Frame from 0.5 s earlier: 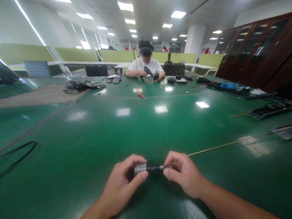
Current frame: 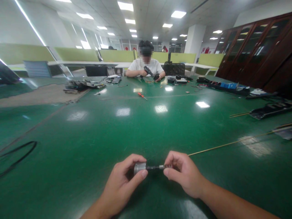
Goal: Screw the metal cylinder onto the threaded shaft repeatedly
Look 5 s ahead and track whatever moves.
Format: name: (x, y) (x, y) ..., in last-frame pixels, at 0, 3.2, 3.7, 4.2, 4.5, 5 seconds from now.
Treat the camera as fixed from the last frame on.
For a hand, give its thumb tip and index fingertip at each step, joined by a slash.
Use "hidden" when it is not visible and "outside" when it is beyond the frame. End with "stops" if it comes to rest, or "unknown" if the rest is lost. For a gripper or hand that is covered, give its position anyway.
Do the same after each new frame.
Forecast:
metal cylinder with threaded shaft: (149, 167) hidden hidden (131, 169) (152, 171) (154, 170)
right hand: (163, 172)/(166, 170) (159, 202)/(151, 190) (160, 209)/(150, 193) (159, 172)/(155, 157) (163, 175)/(158, 153) (163, 179)/(156, 164)

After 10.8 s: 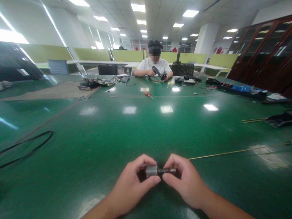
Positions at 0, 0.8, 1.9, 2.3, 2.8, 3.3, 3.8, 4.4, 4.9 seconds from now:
left hand: (160, 177)/(156, 170) (160, 177)/(156, 169) (157, 175)/(154, 168) (156, 175)/(153, 167) (156, 174)/(153, 167) (156, 174)/(153, 166) stops
right hand: (165, 176)/(167, 175) (165, 176)/(168, 174) (166, 174)/(168, 173) (165, 173)/(169, 173) (165, 174)/(169, 172) (165, 172)/(170, 172) stops

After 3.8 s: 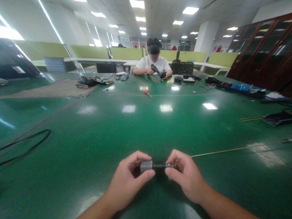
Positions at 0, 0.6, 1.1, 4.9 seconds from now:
right hand: (165, 170)/(169, 169) (165, 170)/(169, 169) (166, 169)/(170, 168) (173, 151)/(160, 172)

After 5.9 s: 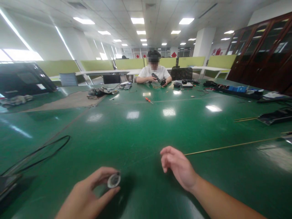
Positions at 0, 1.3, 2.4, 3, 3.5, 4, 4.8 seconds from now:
metal cylinder with threaded shaft: (114, 180) (157, 162) stops
left hand: (120, 187)/(119, 179) (157, 165)/(158, 163) (156, 165)/(158, 161) (158, 165)/(159, 162) (156, 164)/(158, 161) stops
right hand: (167, 156)/(162, 154) (164, 169)/(159, 163) (161, 165)/(159, 166) stops

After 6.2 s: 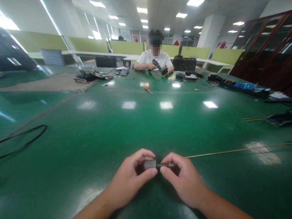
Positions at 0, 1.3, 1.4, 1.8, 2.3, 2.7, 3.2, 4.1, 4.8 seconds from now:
left hand: (157, 170)/(155, 161) (157, 168)/(155, 163) (156, 169)/(155, 163) (156, 168)/(155, 163) (156, 168)/(155, 162) (156, 167)/(154, 162) (155, 166)/(154, 161) (153, 162)/(152, 158) (151, 158)/(151, 156)
right hand: (162, 168)/(162, 172) (162, 166)/(164, 172) (162, 166)/(164, 171) (163, 167)/(164, 171) (164, 168)/(164, 170) (164, 168)/(164, 169) (165, 166)/(165, 168) (165, 161)/(167, 166) (165, 162)/(166, 166)

